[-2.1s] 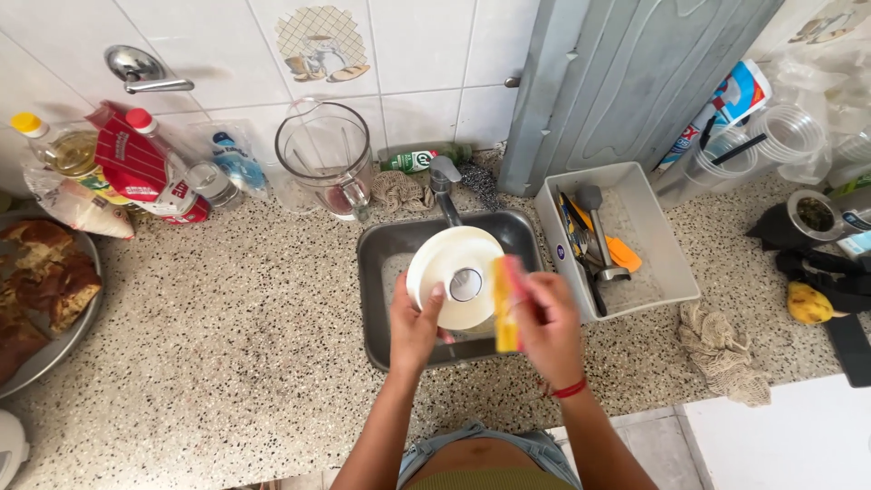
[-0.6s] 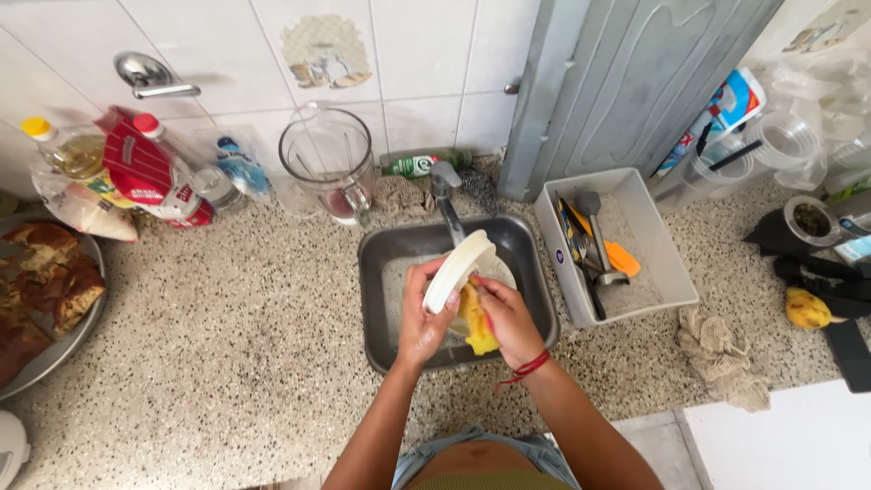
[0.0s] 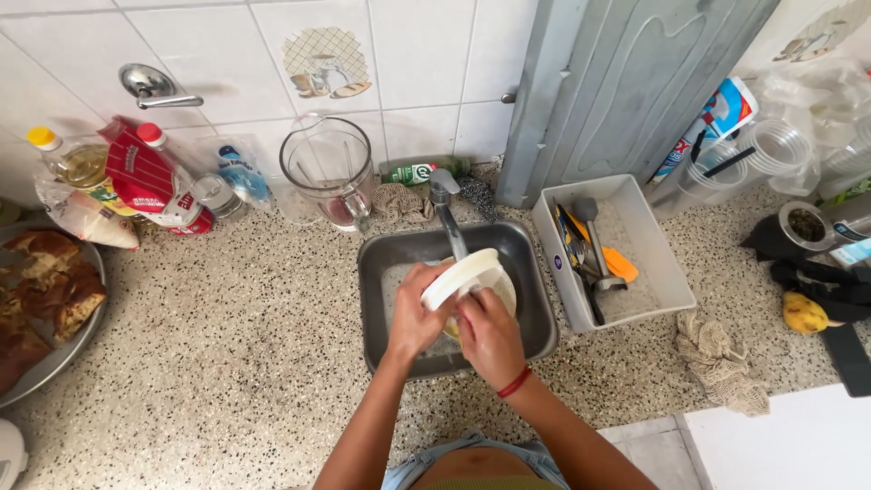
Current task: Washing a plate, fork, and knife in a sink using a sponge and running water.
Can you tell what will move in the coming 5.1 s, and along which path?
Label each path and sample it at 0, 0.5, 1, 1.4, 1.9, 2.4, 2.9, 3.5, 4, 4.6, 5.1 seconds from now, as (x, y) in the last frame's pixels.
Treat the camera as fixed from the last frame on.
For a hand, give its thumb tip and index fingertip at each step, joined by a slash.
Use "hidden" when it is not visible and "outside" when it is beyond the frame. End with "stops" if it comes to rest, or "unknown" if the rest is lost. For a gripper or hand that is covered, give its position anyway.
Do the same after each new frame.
white round blender lid: (461, 279) (459, 291) (444, 312) (437, 307) (460, 304) (463, 289) (448, 271) (449, 278) (451, 287) (445, 273) (462, 294)
red and yellow sponge: (456, 320) (467, 325) (468, 348) (507, 316) (493, 287) (469, 273) (461, 298) (462, 304) (466, 287) (482, 288) (468, 234)
left hand: (454, 295)/(456, 269) (435, 285)/(456, 275) (422, 308)/(441, 260) (423, 300)/(416, 289) (462, 331)/(445, 280) (468, 333)/(463, 280) (454, 317)/(438, 260) (453, 320)/(445, 276) (445, 327)/(437, 274) (442, 317)/(434, 267) (464, 327)/(466, 280)
right hand: (458, 315)/(455, 304) (458, 313)/(459, 305) (451, 325)/(448, 324) (502, 299)/(499, 289) (498, 284)/(497, 266) (471, 293)/(464, 270) (468, 303)/(467, 300) (468, 306)/(462, 292) (479, 290)/(466, 285) (489, 289)/(484, 270) (478, 248)/(468, 226)

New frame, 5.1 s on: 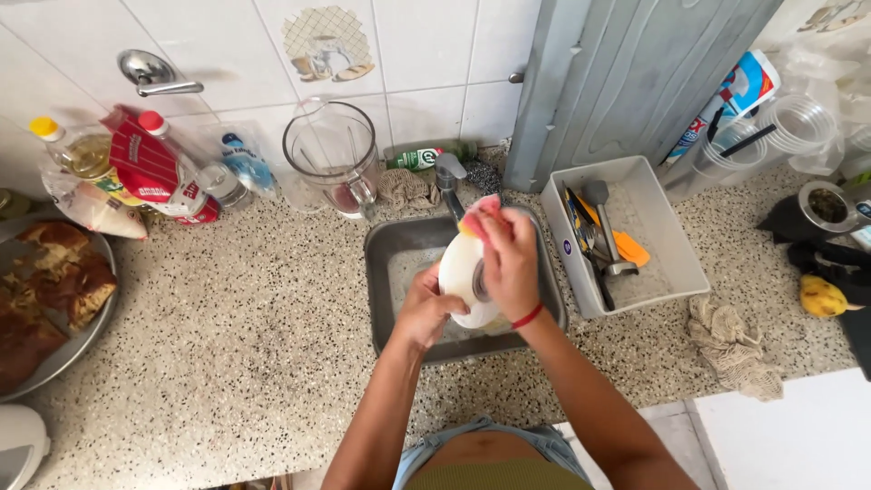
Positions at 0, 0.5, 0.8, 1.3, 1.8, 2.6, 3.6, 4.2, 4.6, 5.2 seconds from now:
white round blender lid: (472, 279) (450, 255) (451, 269) (445, 281) (447, 290) (453, 280) (483, 285) (497, 290) (474, 286) (444, 269)
red and yellow sponge: (479, 218) (465, 305) (514, 269) (433, 336) (462, 333) (501, 289) (608, 352) stops
left hand: (474, 312)/(476, 265) (422, 262)/(420, 237) (411, 260)/(418, 244) (386, 244)/(436, 238) (429, 287)/(432, 275) (420, 278)/(427, 264) (473, 274)/(472, 261) (481, 285)/(477, 281) (472, 285)/(471, 279) (433, 262)/(434, 253)
right hand: (488, 232)/(478, 210) (459, 308)/(456, 306) (510, 262)/(511, 241) (428, 341)/(420, 319) (454, 340)/(448, 316) (489, 303)/(508, 264) (523, 313)/(528, 286) (450, 262)/(455, 257) (474, 260)/(472, 258) (456, 251)/(452, 258)

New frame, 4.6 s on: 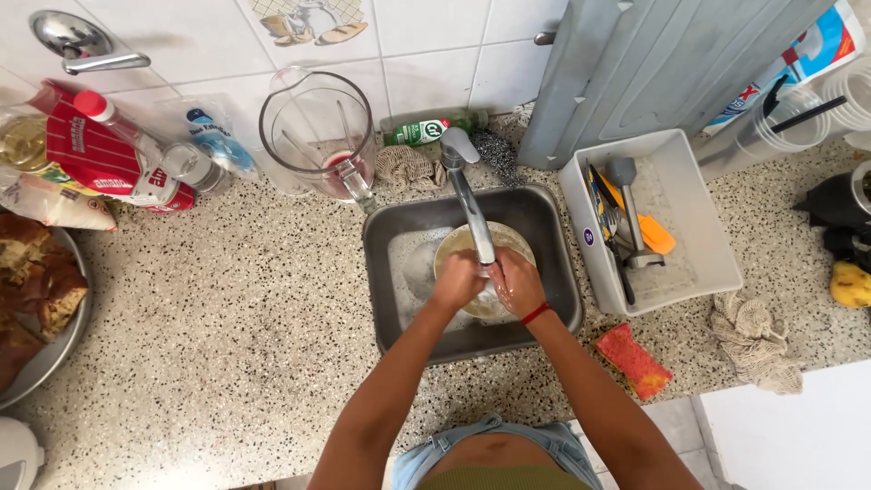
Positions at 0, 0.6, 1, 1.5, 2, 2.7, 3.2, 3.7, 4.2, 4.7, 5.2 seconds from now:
white round blender lid: (486, 282) (455, 271) (443, 264) (475, 263) (474, 268) (495, 289) (479, 269) (467, 280) stops
left hand: (482, 276)/(481, 269) (442, 263)/(444, 254) (415, 251)/(415, 250) (456, 254)/(448, 254) (466, 264)/(449, 257) (477, 256)/(487, 266) (444, 238)/(485, 246) (428, 260)/(468, 259) (434, 254)/(476, 254) stops
right hand: (488, 261)/(485, 256) (468, 250)/(464, 258) (484, 248)/(457, 253) (520, 257)/(492, 262) (513, 266)/(494, 270) (506, 316)/(510, 293) (470, 286)/(463, 257) (451, 250)/(463, 226) (477, 285)/(475, 249) (479, 279)/(475, 266) (471, 273)/(498, 240)

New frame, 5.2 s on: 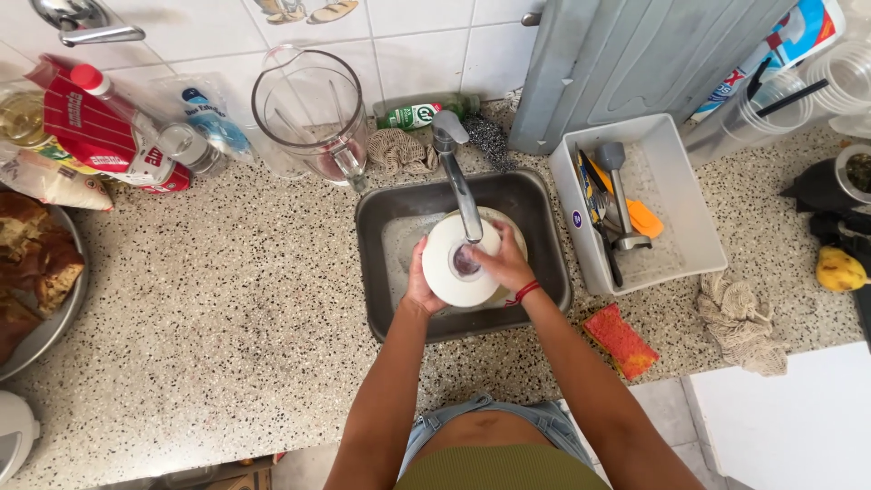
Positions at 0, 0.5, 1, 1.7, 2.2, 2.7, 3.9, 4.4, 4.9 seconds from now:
white round blender lid: (463, 260) (452, 268) (463, 266) (492, 267) (477, 271) (447, 258) (452, 249) (445, 263) (471, 260)
left hand: (423, 234)/(467, 237) (420, 234)/(460, 244) (428, 234)/(467, 244) (466, 243)/(471, 250) (473, 247)/(470, 235) (414, 245)/(424, 231) (416, 245)/(414, 236) (412, 274)/(409, 255) (438, 267)/(437, 249)
right hand: (463, 254)/(491, 224) (461, 269)/(456, 233) (457, 242)/(466, 234) (513, 259)/(521, 249) (513, 264)/(484, 274) (490, 239)/(463, 254) (484, 241)/(478, 230) (481, 258)/(481, 239) (502, 268)/(516, 242)

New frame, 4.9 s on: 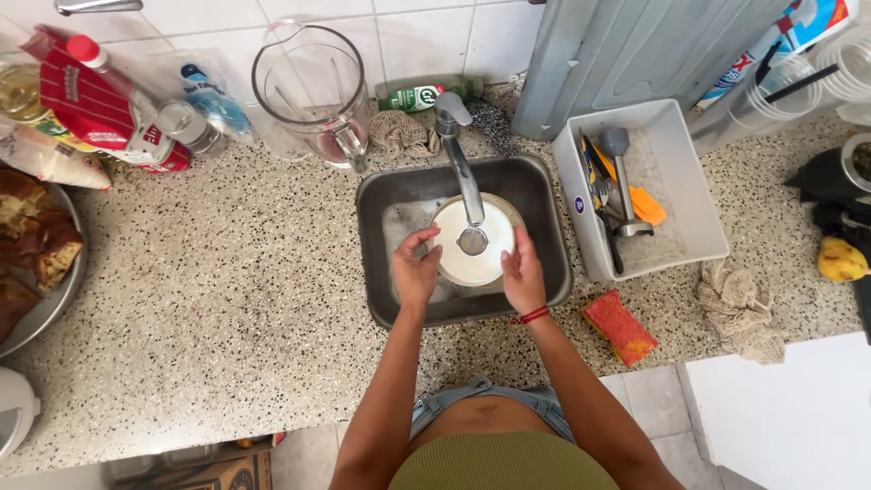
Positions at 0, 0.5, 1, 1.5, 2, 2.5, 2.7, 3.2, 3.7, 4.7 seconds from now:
white round blender lid: (472, 242) (459, 247) (491, 251) (658, 209) (659, 214) stops
red and yellow sponge: (619, 328) (619, 328) (619, 328) (619, 328) (619, 328) (619, 328) (612, 317) (608, 313) (472, 273) (484, 257)
tan round bowl: (478, 241) (478, 241) (478, 241) (478, 241) (483, 238) (486, 232) (490, 229) (496, 233) (455, 253) (452, 270)
left hand: (439, 249)/(438, 230) (425, 255)/(417, 235) (472, 234)/(468, 229) (469, 235)/(467, 243) (464, 278)/(465, 284) (473, 275)/(475, 272) (483, 261)/(481, 260) (470, 229)/(472, 232) (435, 247)/(439, 240) (433, 261)/(444, 258)
right hand: (504, 250)/(517, 224) (487, 254)/(495, 229) (500, 269)/(501, 257) (648, 237)/(675, 215) (639, 239)/(663, 221) (630, 286)/(629, 284) (615, 311)/(623, 303) (606, 335)/(623, 304) (466, 285)/(459, 258) (482, 256)/(477, 241)

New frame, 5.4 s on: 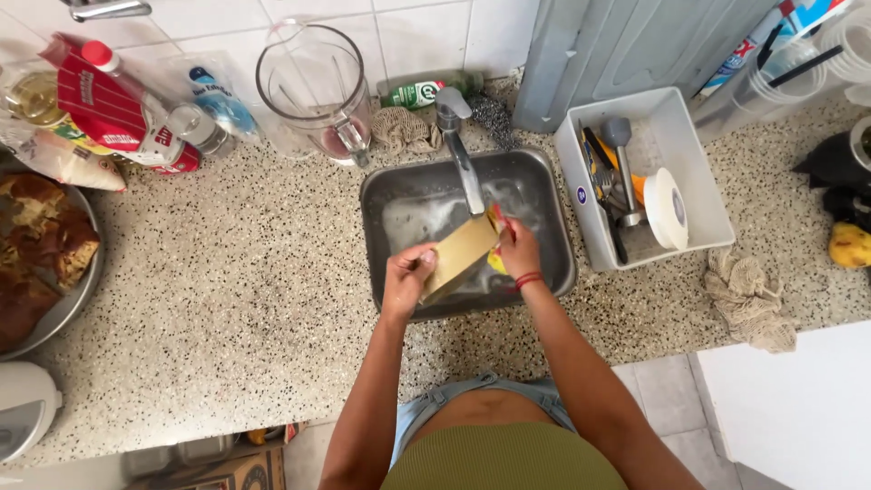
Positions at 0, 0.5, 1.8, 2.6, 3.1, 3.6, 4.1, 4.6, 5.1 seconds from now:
red and yellow sponge: (498, 241) (486, 238) (434, 252) (505, 248) (445, 240) (459, 241) (470, 242) (442, 253) (458, 217)
tan round bowl: (460, 255) (450, 243) (448, 226) (459, 238) (437, 244) (454, 235) (452, 230) (472, 234) (460, 236)
left hand: (433, 254)/(442, 247) (416, 256)/(421, 255) (411, 238)/(412, 233) (416, 266)/(427, 266) (456, 217)/(421, 213) (428, 224)/(412, 213) (410, 227)/(406, 211) (428, 212)/(429, 197) (423, 213)/(430, 199)
right hand: (498, 229)/(495, 218) (477, 246)/(488, 216) (442, 272)/(430, 265) (494, 227)/(499, 225) (429, 250)/(435, 242) (422, 246)/(420, 239) (464, 246)/(469, 246) (454, 268)/(437, 267) (469, 226)/(462, 217)

